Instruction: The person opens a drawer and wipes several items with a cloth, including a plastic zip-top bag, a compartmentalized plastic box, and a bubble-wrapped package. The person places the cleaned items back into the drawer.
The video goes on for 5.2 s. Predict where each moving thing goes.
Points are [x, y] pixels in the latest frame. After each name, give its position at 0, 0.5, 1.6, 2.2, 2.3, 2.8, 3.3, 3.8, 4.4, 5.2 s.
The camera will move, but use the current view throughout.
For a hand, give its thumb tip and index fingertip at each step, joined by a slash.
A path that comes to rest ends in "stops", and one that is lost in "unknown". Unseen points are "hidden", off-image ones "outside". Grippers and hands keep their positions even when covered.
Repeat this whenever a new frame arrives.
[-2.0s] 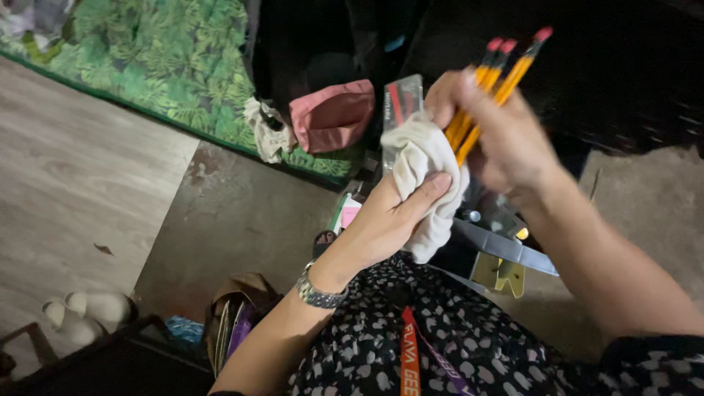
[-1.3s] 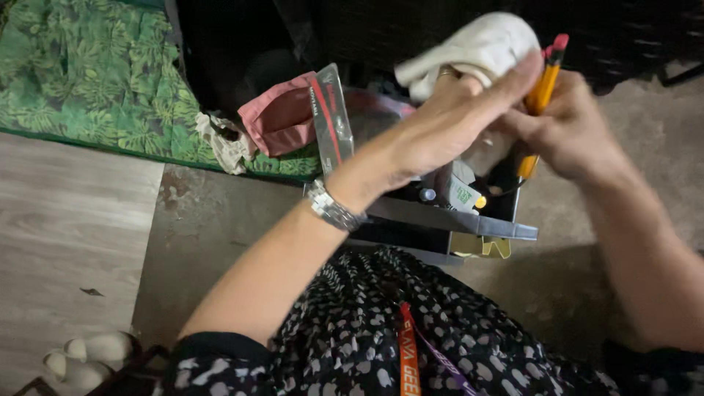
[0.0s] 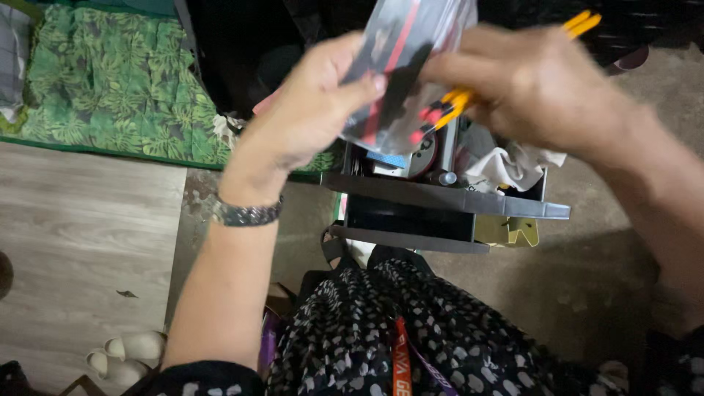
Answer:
bunch of yellow pencils: [500, 77] [404, 35] outside [429, 32] [416, 54] [387, 106] [395, 122] [398, 131] [415, 140] [398, 185]
clear plastic pouch with black and red header: [409, 68] [362, 59] [414, 77] [387, 73] [394, 74] [391, 79] [389, 90] [404, 105] [406, 104] [409, 150]
roll of masking tape: hidden hidden hidden hidden hidden hidden [351, 149] [373, 161] [372, 165] [358, 170]
left hand: [386, 85]/[410, 61] [322, 73]/[288, 48] [396, 107]/[388, 94] [399, 61]/[386, 52] [399, 60]/[386, 52] [396, 53]/[385, 49] [354, 70]/[306, 10] [366, 109]/[382, 94] [371, 91]/[381, 80] [320, 180]/[344, 163]
right hand: [468, 77]/[422, 78] [413, 36]/[404, 17] outside outside/[411, 21] [412, 14]/[393, 36] [404, 17]/[404, 14] [420, 56]/[411, 45] [392, 43]/[383, 27] [419, 87]/[418, 90] [443, 144]/[439, 143]

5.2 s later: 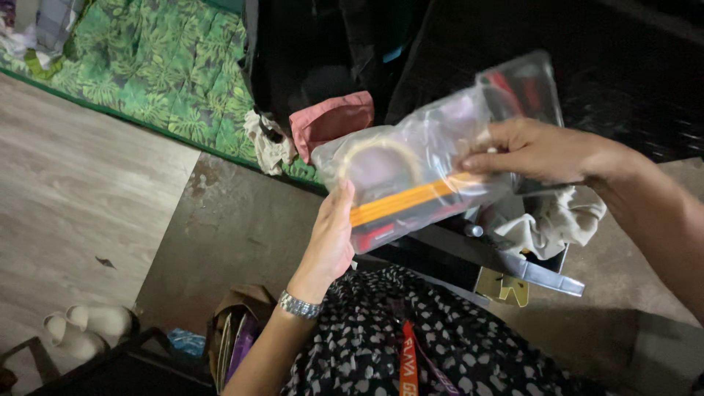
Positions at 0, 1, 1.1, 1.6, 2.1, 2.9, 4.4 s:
bunch of yellow pencils: [416, 197] [425, 220] [426, 223] [452, 212] [457, 221] [445, 196] [406, 223]
clear plastic pouch with black and red header: [435, 165] [454, 190] [452, 193] [481, 184] [491, 191] [472, 173] [397, 186]
roll of masking tape: [380, 178] [394, 191] [401, 196] [442, 186] [450, 194] [436, 174] [422, 149]
left hand: [344, 182]/[366, 170] [386, 223]/[382, 194] [396, 227]/[392, 191] [400, 223]/[404, 205] [385, 213]/[398, 213] [395, 210]/[397, 192] [292, 196]/[365, 193]
right hand: [464, 165]/[456, 164] [476, 200]/[446, 165] [446, 194]/[439, 178] [516, 181]/[483, 153] [552, 213]/[520, 169] [518, 178]/[491, 166] [446, 127]/[430, 107]

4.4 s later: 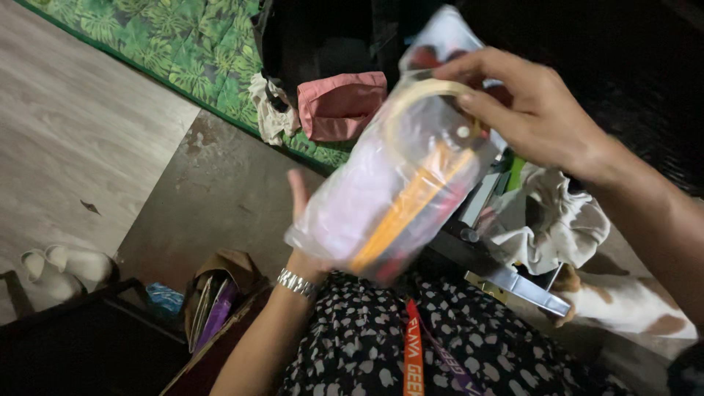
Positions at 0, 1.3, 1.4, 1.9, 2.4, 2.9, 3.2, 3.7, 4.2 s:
bunch of yellow pencils: [409, 205] [406, 224] [406, 221] [391, 201] [375, 206] [380, 215] stops
clear plastic pouch with black and red header: [401, 165] [392, 188] [392, 185] [370, 185] [362, 171] [368, 180] [370, 181] [370, 184] [374, 189]
roll of masking tape: [431, 125] [388, 181] [385, 178] [361, 166] [351, 174] [357, 179] [362, 180] stops
left hand: [288, 172]/[366, 171] [360, 203]/[381, 193] [360, 203]/[384, 196] [349, 191]/[368, 179] [349, 147]/[343, 135] [357, 153]/[352, 139] [377, 158]/[370, 140] [372, 160]/[369, 140] [368, 162]/[366, 143]
right hand: [460, 101]/[442, 78] [396, 162]/[374, 134] [396, 164]/[374, 134] [393, 141]/[433, 37] [392, 140]/[390, 103] [390, 135]/[400, 103] [385, 140]/[380, 132] [393, 160]/[383, 147] [404, 167]/[383, 148]

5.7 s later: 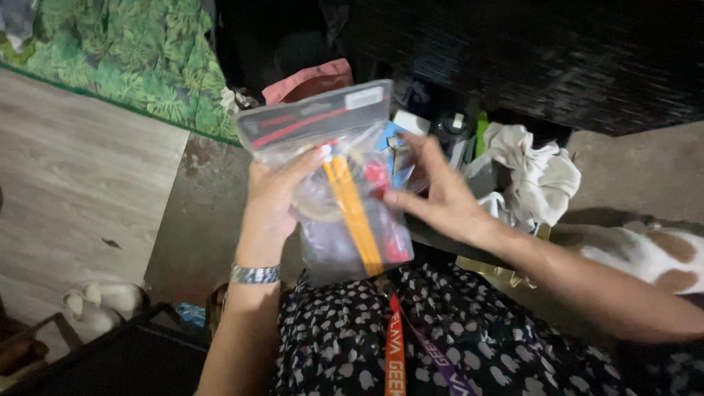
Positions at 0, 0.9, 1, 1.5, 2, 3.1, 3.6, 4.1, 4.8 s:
bunch of yellow pencils: [351, 211] [436, 171] [438, 147] [419, 126] [433, 105] [433, 96] [431, 93] [418, 97] [418, 101]
clear plastic pouch with black and red header: [336, 185] [428, 163] [429, 148] [410, 123] [424, 109] [421, 103] [421, 99] [410, 103] [411, 105]
roll of masking tape: [328, 185] [414, 127] [421, 106] [403, 92] hidden hidden hidden hidden hidden
left hand: [322, 157]/[310, 131] [423, 167]/[393, 107] [410, 150]/[390, 98] [387, 105]/[380, 71] [388, 88]/[379, 57] [375, 49]/[376, 65] [370, 51]/[370, 74] [391, 91]/[391, 93] [393, 99]/[358, 93]
right hand: [382, 196]/[395, 133] [473, 154]/[456, 146] [477, 136]/[466, 124] [473, 196]/[480, 134] [476, 177]/[469, 150] [402, 173]/[384, 169] [397, 168]/[367, 160] [590, 179]/[594, 174] [571, 223]/[580, 219]

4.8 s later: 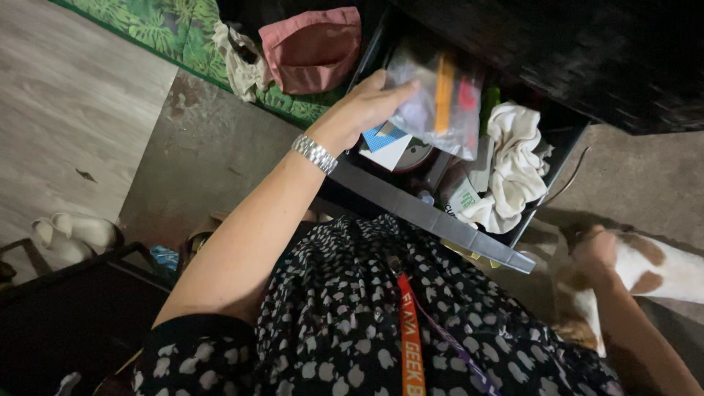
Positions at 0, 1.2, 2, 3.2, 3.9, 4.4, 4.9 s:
bunch of yellow pencils: [443, 93] [433, 117] [451, 96] stops
clear plastic pouch with black and red header: [435, 97] [433, 124] [446, 101] stops
wide black drawer: [440, 185] [440, 185] [448, 193] [458, 86] [458, 86] [535, 137] [521, 164]
left hand: [417, 88]/[379, 75] [406, 119]/[402, 106] [369, 206]/[330, 110] [390, 83]/[308, 15] [470, 141]/[480, 112] [529, 144]/[562, 106] [506, 206]/[516, 175]
right hand: [574, 236]/[584, 233] [454, 152]/[482, 109] [462, 256]/[481, 224] [460, 195]/[462, 181] [579, 190]/[598, 180] [591, 175]/[633, 150] [593, 220]/[619, 189]

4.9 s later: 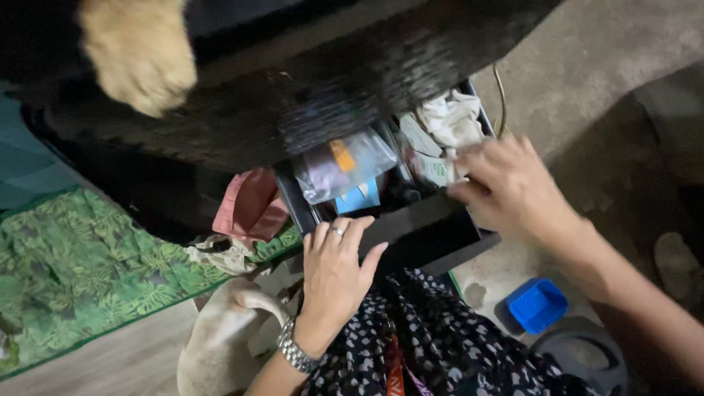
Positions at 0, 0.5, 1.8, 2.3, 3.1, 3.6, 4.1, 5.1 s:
white cloth: [449, 121] [459, 108] [457, 164] [442, 243] [452, 239] [393, 193] [408, 190] [504, 209]
wide black drawer: [391, 187] [403, 183] [450, 91] stops
small clear plastic compartment box: [374, 180] [374, 180] [374, 180] [400, 154] [399, 159] [414, 218] [429, 194] [527, 160]
left hand: [383, 245]/[369, 220] [406, 233]/[397, 197] [436, 201]/[439, 181] [382, 154]/[384, 153] [394, 164]/[394, 150] [409, 217]/[407, 192] [420, 213]/[418, 186] [526, 184]/[491, 154]
right hand: [458, 192]/[447, 161] [498, 146]/[489, 114] [517, 140]/[509, 146] [498, 215]/[492, 220] [513, 208]/[507, 210] [397, 184]/[407, 162] [428, 195]/[433, 172] [546, 194]/[554, 176]

